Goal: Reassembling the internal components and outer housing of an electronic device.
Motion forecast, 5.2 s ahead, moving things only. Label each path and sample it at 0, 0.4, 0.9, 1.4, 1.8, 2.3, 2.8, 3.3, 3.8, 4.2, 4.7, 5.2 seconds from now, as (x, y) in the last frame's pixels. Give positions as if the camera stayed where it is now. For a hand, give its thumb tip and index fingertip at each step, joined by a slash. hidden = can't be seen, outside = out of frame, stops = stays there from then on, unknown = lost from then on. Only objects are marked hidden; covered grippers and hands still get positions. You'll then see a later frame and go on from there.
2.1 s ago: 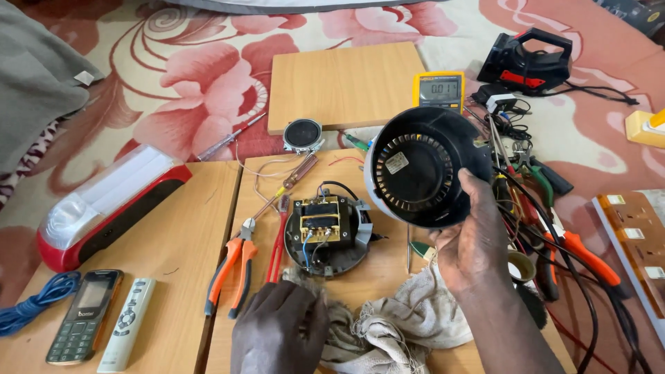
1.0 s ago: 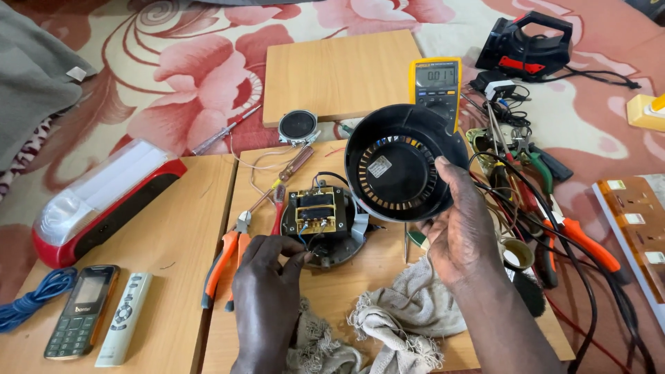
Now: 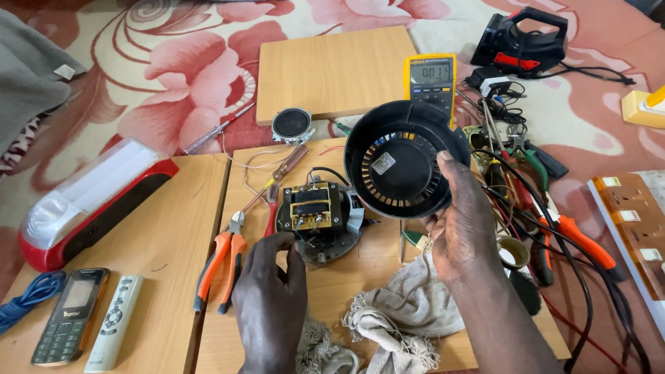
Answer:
round silver vented housing cover with black interior: (405, 159) (327, 201) (235, 211) (273, 213) (281, 214) (286, 216) (288, 215) (290, 216) stops
left hand: (295, 255)/(288, 240) (293, 230)/(283, 199) (237, 252)/(251, 234) (246, 256)/(259, 237) (250, 255)/(263, 239) (250, 254)/(261, 234) (252, 252)/(263, 232) (250, 248)/(265, 226) stops
right hand: (448, 165)/(431, 157) (391, 180)/(357, 150) (370, 257)/(367, 243) (358, 251)/(350, 238) (352, 222)/(351, 206) (359, 217)/(355, 195) (370, 255)/(356, 239) (366, 264)/(350, 241) (366, 242)/(358, 227) (358, 245)/(363, 217) (361, 220)/(356, 202) (366, 220)/(362, 205)

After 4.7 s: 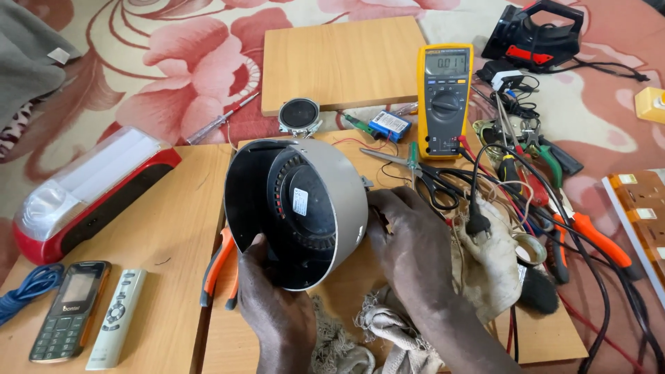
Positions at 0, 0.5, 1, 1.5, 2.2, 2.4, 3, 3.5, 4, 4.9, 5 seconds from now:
round silver vented housing cover with black interior: (296, 213) (298, 213) (295, 213) (267, 210) (316, 174) (322, 167) (328, 161) (340, 164) (315, 187) (351, 181) (341, 181)
left hand: (254, 247)/(269, 223) (254, 247)/(269, 224) (249, 247)/(263, 223) (229, 254)/(243, 232) (242, 221)/(265, 191) (251, 211)/(261, 189) (254, 207)/(267, 189) (266, 210)/(276, 198) (260, 213)/(243, 191) (298, 204)/(300, 188) (285, 201)/(286, 188)
right hand: (369, 218)/(364, 199) (373, 218)/(369, 202) (373, 217)/(358, 187) (420, 173)/(420, 160) (393, 225)/(383, 146) (399, 228)/(397, 142) (401, 217)/(399, 134) (416, 201)/(401, 131) (402, 210)/(388, 146) (417, 174)/(390, 158) (400, 190)/(380, 149)

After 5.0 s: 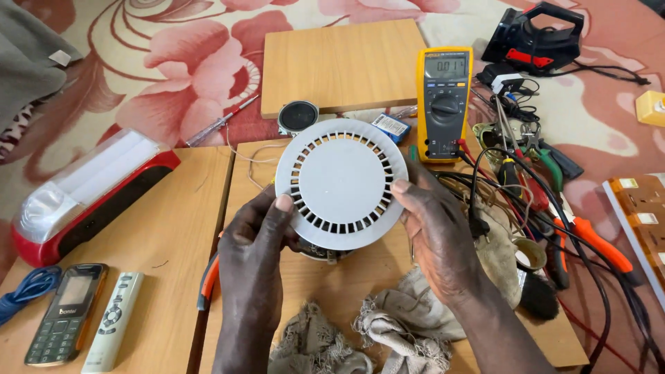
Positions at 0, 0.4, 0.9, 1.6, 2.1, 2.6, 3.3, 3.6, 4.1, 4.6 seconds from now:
round silver vented housing cover with black interior: (341, 184) (322, 189) (322, 196) (321, 196) (299, 176) (301, 181) stops
left hand: (284, 204)/(286, 190) (265, 199)/(284, 208) (271, 205)/(276, 215) (262, 203)/(277, 214) (237, 210)/(267, 220) (239, 212)/(268, 212) (242, 212)/(268, 207) stops
right hand: (400, 194)/(380, 152) (376, 192)/(358, 171) (380, 190)/(367, 193) (389, 226)/(387, 208) (385, 223)/(381, 205) (382, 210)/(387, 196) (372, 213)/(372, 200) (369, 209)/(374, 197) (387, 198)/(391, 190) (379, 211)/(385, 189)

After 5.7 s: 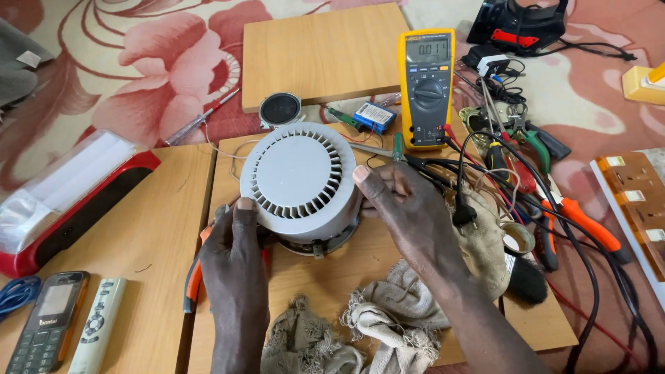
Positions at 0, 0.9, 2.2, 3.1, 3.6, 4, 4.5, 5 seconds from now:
round silver vented housing cover with black interior: (300, 183) (309, 192) (309, 196) (309, 198) (308, 199) (306, 198) (306, 200) (304, 194)
round device base with transformer and circuit board: (319, 244) (319, 244) (319, 244) (314, 258) (312, 260) (311, 259) (315, 263) hidden
left hand: (243, 203)/(258, 202) (258, 204)/(274, 225) (262, 201)/(265, 208) (258, 186)/(262, 191) (252, 188)/(261, 191) (253, 186)/(258, 192) (253, 195)/(258, 197) (249, 203)/(258, 186)
right hand: (364, 181)/(366, 186) (366, 189)/(362, 198) (354, 189)/(366, 183) (357, 184)/(360, 197) (356, 191)/(361, 200) (354, 189)/(358, 204) (352, 190)/(349, 183) (352, 184)/(370, 178)

